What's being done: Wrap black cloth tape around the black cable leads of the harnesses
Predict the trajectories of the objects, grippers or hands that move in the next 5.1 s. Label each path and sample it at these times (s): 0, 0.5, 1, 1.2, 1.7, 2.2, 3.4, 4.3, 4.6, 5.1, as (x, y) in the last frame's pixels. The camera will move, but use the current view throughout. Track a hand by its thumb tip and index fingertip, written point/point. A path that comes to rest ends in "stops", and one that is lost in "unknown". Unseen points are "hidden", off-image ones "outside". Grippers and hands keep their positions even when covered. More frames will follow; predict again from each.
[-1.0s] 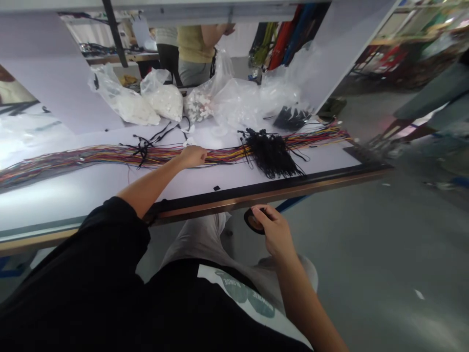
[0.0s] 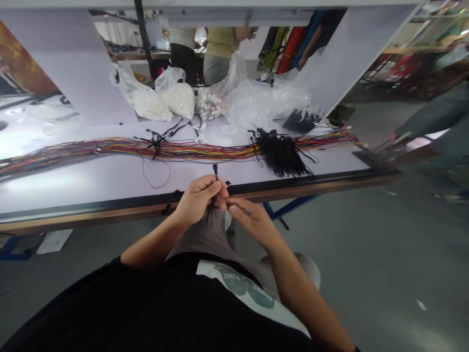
black cloth tape roll: (236, 208) (240, 201) (243, 207) (244, 208) (234, 191) (253, 225) (241, 187) (242, 191) (240, 189) (235, 198)
black cable lead with connector: (214, 192) (229, 195) (238, 199) (238, 200) (233, 213) (243, 206) (249, 203) (255, 203) (258, 209) (262, 213)
left hand: (224, 183)/(226, 190) (227, 194)/(230, 193) (235, 200)/(236, 199) (234, 200)/(235, 203) (246, 210)/(236, 210) (245, 215)/(245, 208) (242, 206)/(240, 206) (243, 204)/(241, 207) (250, 207)/(239, 187) (240, 201)/(240, 204)
right hand: (227, 206)/(220, 204) (244, 211)/(245, 200) (240, 211)/(241, 204) (241, 212)/(240, 199) (243, 207)/(238, 204) (250, 205)/(251, 208) (246, 204)/(251, 203) (248, 205)/(249, 205) (250, 206)/(252, 210) (256, 206)/(260, 215)

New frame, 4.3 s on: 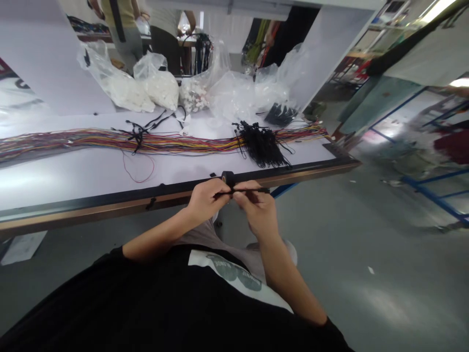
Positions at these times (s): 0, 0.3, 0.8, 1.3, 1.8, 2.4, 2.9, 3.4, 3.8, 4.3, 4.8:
black cloth tape roll: (228, 180) (226, 178) (222, 187) (236, 184) (221, 186) (234, 186) (217, 184) (237, 211) (237, 215) (220, 194) (216, 192)
black cable lead with connector: (240, 191) (243, 196) (247, 200) (248, 196) (252, 201) (255, 201) (258, 197) (259, 196) (252, 198) (247, 201) (253, 203)
left hand: (229, 193)/(228, 196) (235, 195)/(226, 176) (226, 188)/(226, 193) (230, 198)/(231, 193) (233, 196)/(229, 196) (231, 200)/(232, 203) (232, 200)/(228, 196) (230, 200)/(229, 204) (228, 203)/(226, 202) (222, 207)/(213, 207) (231, 203)/(226, 195)
right hand: (234, 193)/(235, 193) (236, 193)/(237, 197) (241, 193)/(245, 202) (239, 195)/(240, 198) (240, 195)/(243, 203) (240, 197)/(240, 200) (243, 190)/(244, 197) (239, 194)/(241, 197) (236, 197)/(239, 201) (234, 198)/(236, 203) (237, 196)/(240, 203)

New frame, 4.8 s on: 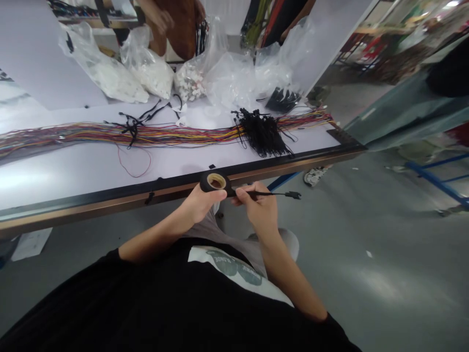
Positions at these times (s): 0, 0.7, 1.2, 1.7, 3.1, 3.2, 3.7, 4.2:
black cloth tape roll: (215, 184) (226, 177) (217, 195) (228, 183) (233, 198) (232, 194) (223, 195) (223, 204)
black cable lead with connector: (254, 194) (259, 191) (264, 190) (268, 195) (234, 175) (231, 173) (215, 173) (216, 179)
left hand: (231, 195)/(225, 187) (230, 193)/(229, 191) (233, 213)/(227, 191) (229, 194)/(226, 194) (226, 187)/(218, 194) (225, 188)/(217, 196) (220, 199)/(213, 201) (219, 201)/(208, 208)
right hand: (237, 188)/(240, 194) (234, 187)/(235, 192) (240, 185)/(242, 192) (233, 187)/(235, 190) (225, 192)/(226, 186) (224, 194)/(223, 187) (224, 200)/(217, 190) (221, 201)/(220, 201)

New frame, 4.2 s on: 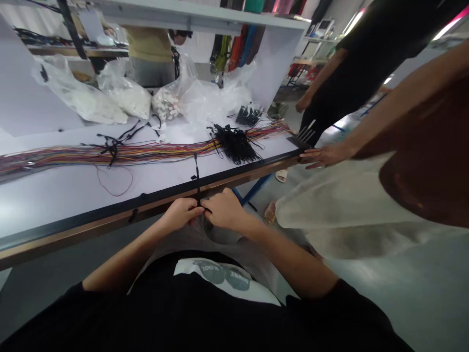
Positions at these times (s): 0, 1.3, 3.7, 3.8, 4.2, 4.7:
black cloth tape roll: (207, 210) hidden (248, 188) (245, 187) (247, 190) (242, 195)
black cable lead with connector: hidden hidden hidden (194, 142) (231, 193) (232, 183)
left hand: (203, 208)/(193, 216) (206, 204)/(197, 206) unknown

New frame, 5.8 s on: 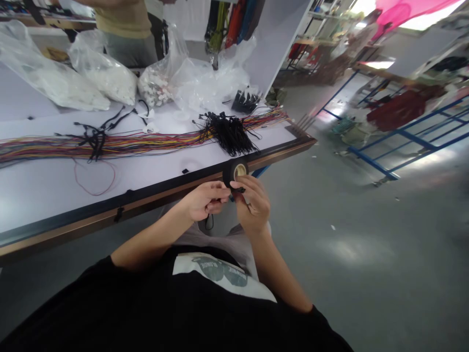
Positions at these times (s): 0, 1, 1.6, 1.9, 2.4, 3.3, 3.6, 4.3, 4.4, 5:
black cloth tape roll: (237, 173) (223, 172) (231, 187) (228, 178) (225, 215) (213, 183) (214, 197) (212, 178) (212, 178) (222, 179)
black cable lead with connector: (226, 195) (232, 187) (236, 189) (236, 190) (240, 189) (234, 194) (242, 190) (238, 194) (242, 193) (248, 187)
left hand: (232, 193)/(221, 194) (232, 184)/(225, 182) (230, 215)/(233, 190) (227, 189)/(226, 189) (230, 236)/(231, 198) (223, 185)/(218, 188) (226, 222)/(223, 189) (228, 188)/(222, 185) (225, 187)/(221, 187) (223, 190)/(220, 186)
right hand: (236, 189)/(227, 186) (233, 185)/(232, 188) (239, 184)/(241, 191) (233, 186)/(235, 188) (239, 184)/(242, 190) (227, 192)/(231, 198) (239, 180)/(242, 191) (228, 190)/(231, 193) (230, 188)/(234, 191) (230, 185)/(232, 188)

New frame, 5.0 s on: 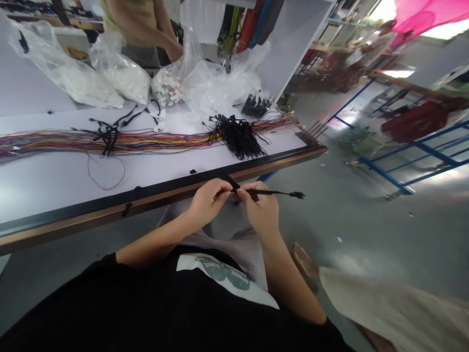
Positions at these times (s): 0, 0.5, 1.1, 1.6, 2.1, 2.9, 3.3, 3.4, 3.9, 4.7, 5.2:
black cloth tape roll: (230, 182) (218, 193) (231, 180) (228, 184) (224, 184) (231, 187) (228, 182) (230, 179) (222, 180) (231, 218) (234, 198)
black cable lead with connector: (256, 192) (264, 192) (268, 192) (270, 191) (271, 194) (268, 189) (261, 192) (264, 195) (273, 195) (267, 195) (231, 180)
left hand: (230, 193)/(227, 189) (232, 218)/(231, 192) (232, 193)/(233, 196) (227, 195)/(227, 198) (227, 185)/(231, 186) (236, 192)/(231, 198) (225, 187)/(227, 190) (225, 188)/(228, 189) (229, 187)/(226, 187) (231, 201)/(230, 202) (226, 193)/(224, 200)
right hand: (238, 189)/(239, 191) (245, 186)/(245, 192) (239, 188)/(240, 191) (241, 186)/(243, 193) (243, 188)/(246, 197) (241, 183)/(246, 194) (231, 190)/(230, 189) (232, 189)/(233, 189) (237, 192)/(239, 195) (233, 193)/(235, 195) (230, 199)/(228, 199)

